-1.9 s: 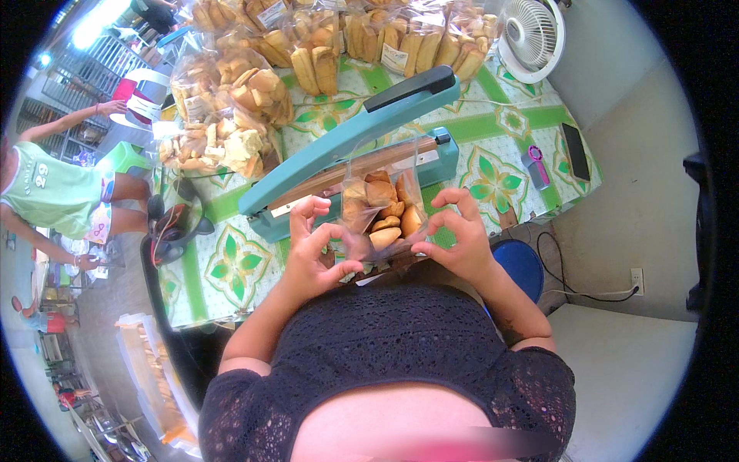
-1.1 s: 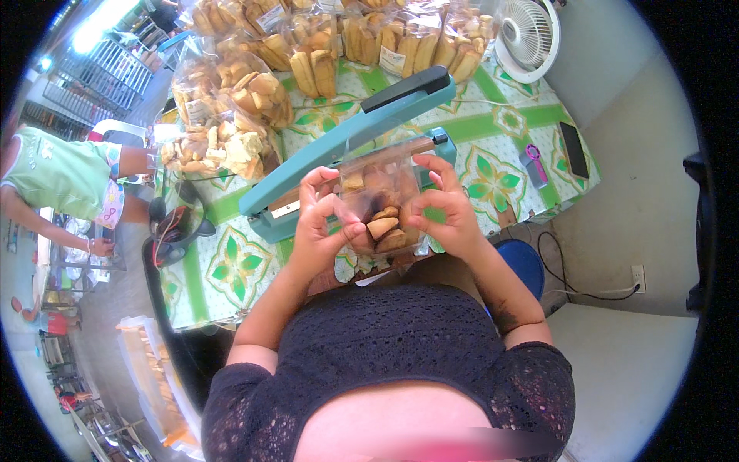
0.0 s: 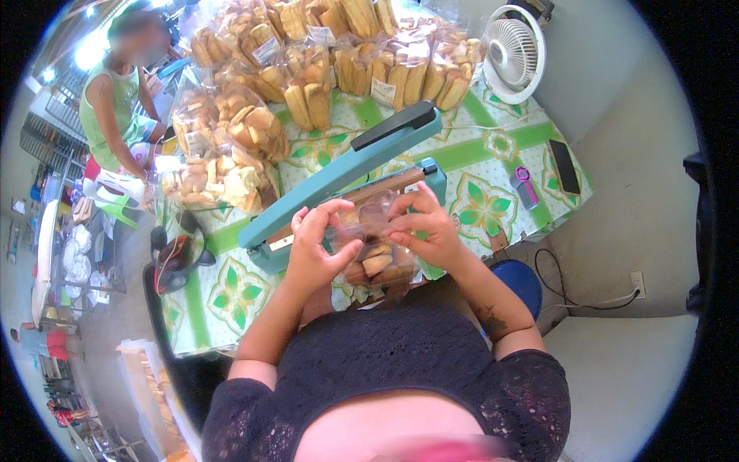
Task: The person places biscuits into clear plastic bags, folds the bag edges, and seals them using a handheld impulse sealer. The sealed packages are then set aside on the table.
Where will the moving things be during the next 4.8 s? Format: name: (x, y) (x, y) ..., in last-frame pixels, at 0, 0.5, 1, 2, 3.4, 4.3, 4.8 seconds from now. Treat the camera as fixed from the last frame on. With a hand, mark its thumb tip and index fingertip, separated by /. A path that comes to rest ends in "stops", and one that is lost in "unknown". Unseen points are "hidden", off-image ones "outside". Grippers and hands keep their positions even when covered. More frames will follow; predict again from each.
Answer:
clear bag of biscocho biscuits: (375, 245) (382, 248) (378, 247) (379, 249) (393, 252) (422, 225) (420, 230)
left hand: (355, 240)/(341, 214) (369, 244)/(350, 214) (366, 245)/(348, 235) (372, 239)/(361, 229) (358, 242)/(353, 238) (353, 182)/(350, 177) (354, 188)/(355, 181)
right hand: (393, 239)/(392, 233) (392, 239)/(382, 232) (393, 237)/(391, 232) (392, 226)/(398, 221) (428, 228)/(423, 226) (394, 166)/(396, 163) (394, 176)/(399, 165)

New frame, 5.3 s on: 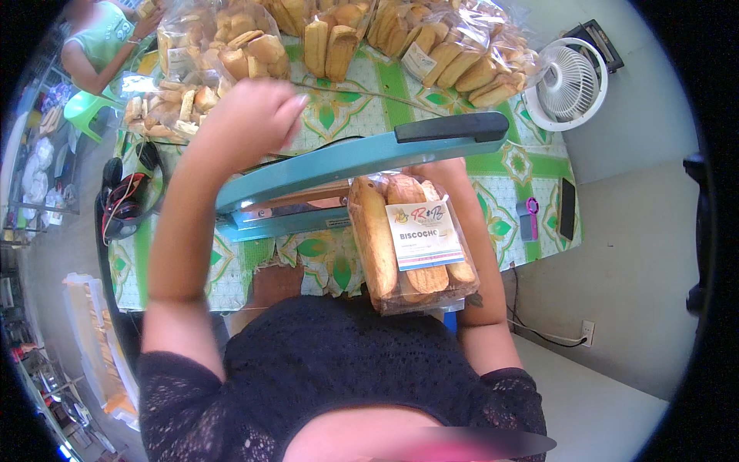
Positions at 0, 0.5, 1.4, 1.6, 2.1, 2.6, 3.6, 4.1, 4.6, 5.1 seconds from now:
clear bag of biscocho biscuits: (412, 240) (413, 247) (411, 251) (410, 254) (404, 260) (404, 256) stops
teal impulse sealer: (356, 181) (356, 181) (342, 186) (341, 191) (344, 198) (344, 197) (342, 197) (341, 196) (341, 196) hidden
left hand: (298, 121)/(287, 113) (377, 174)/(375, 171) (378, 175)/(377, 175) (382, 173)/(380, 173) (381, 165)/(382, 168) (368, 167)/(376, 167) (375, 165)/(372, 163) stops
right hand: (404, 171)/(409, 140) (401, 176)/(411, 146) (424, 122)/(428, 117) (406, 130)/(431, 140) (393, 143)/(414, 152) (399, 148)/(410, 159) (409, 127)/(411, 140) (402, 130)/(416, 132) (407, 125)/(420, 126) unknown

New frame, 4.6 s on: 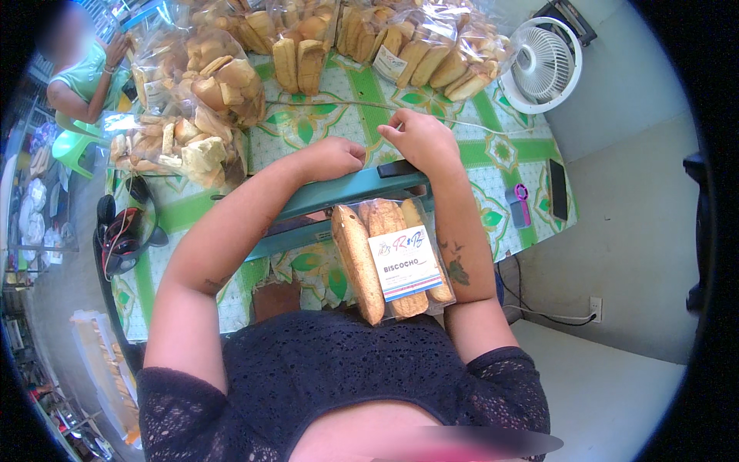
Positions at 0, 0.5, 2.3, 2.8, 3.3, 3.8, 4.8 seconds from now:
left hand: (360, 169)/(355, 171) (359, 169)/(356, 171) (358, 173)/(355, 175) (365, 160)/(347, 161) (340, 206)/(367, 236) (355, 215)/(368, 228) (370, 236)/(362, 223)

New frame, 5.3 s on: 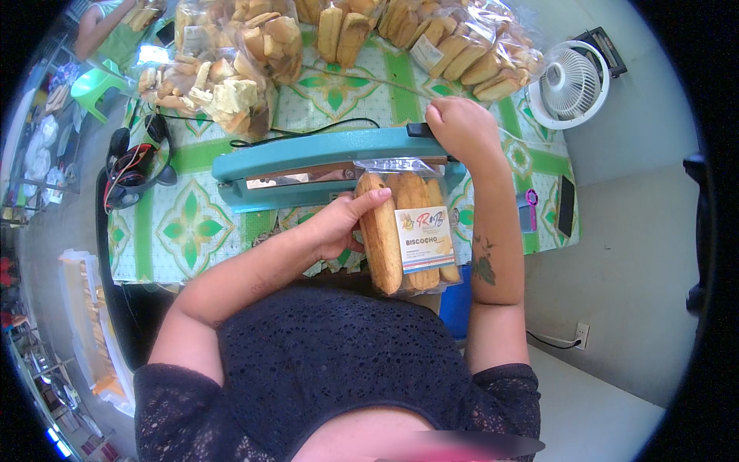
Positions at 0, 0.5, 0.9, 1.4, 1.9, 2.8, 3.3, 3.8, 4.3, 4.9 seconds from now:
right hand: (431, 108)/(437, 120) (428, 121)/(432, 132) stops

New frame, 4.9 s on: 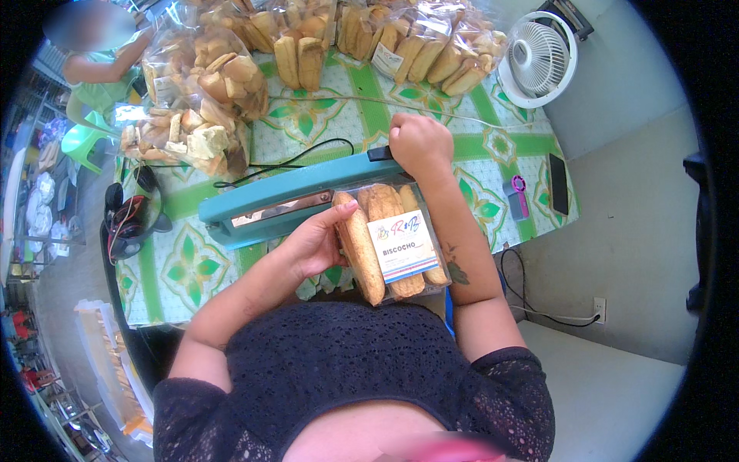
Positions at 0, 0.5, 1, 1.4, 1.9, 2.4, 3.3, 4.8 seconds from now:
clear bag of biscocho biscuits: (390, 243) (390, 246) (364, 249) (362, 252) (363, 246) (355, 259) (365, 246) (367, 242)
left hand: (352, 201)/(366, 208) (377, 233)/(357, 204) (361, 288)/(335, 200) (353, 240)/(352, 223) (340, 249)/(330, 240) (337, 272)/(288, 227) (354, 248)/(341, 229) (338, 241)/(319, 228)
right hand: (398, 129)/(397, 131) (396, 92)/(397, 90) (396, 243)/(397, 225) (382, 232)/(382, 220) (381, 236)/(392, 225) (455, 214)/(462, 193) (372, 236)/(371, 227) (396, 231)/(399, 222)

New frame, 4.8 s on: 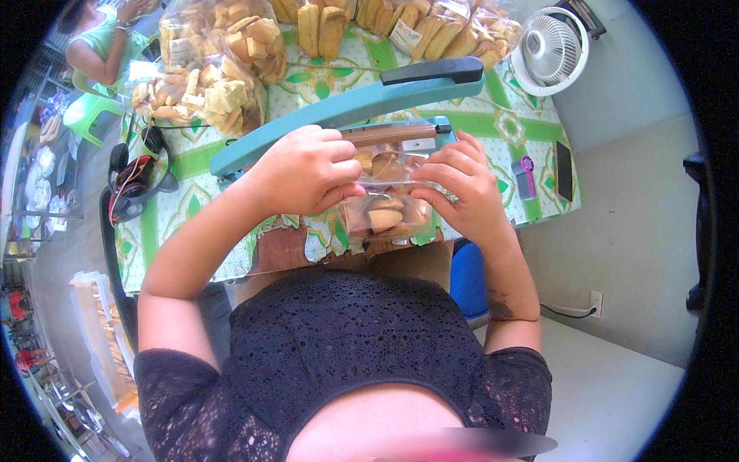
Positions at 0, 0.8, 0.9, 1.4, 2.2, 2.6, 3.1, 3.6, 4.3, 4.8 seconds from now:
clear bag of biscocho biscuits: (388, 196) (388, 204) (387, 204) (386, 204) (381, 200) (384, 197) (387, 199) (387, 215) (380, 218) (352, 221)
left hand: (358, 195)/(340, 180) (387, 198)/(383, 180) (386, 197)/(385, 184) (377, 197)/(375, 186) (357, 205)/(342, 187) (339, 202)/(309, 177) (293, 151)/(362, 188) (290, 150)/(376, 210) (286, 160)/(370, 212) (214, 195)/(330, 221)
right hand: (416, 188)/(420, 178) (402, 193)/(403, 181) (401, 189)/(404, 180) (401, 188)/(407, 182) (402, 194)/(419, 183) (426, 192)/(440, 183) (485, 190)/(442, 160) (515, 192)/(425, 159) (508, 184)/(416, 162) (508, 188)/(401, 162)

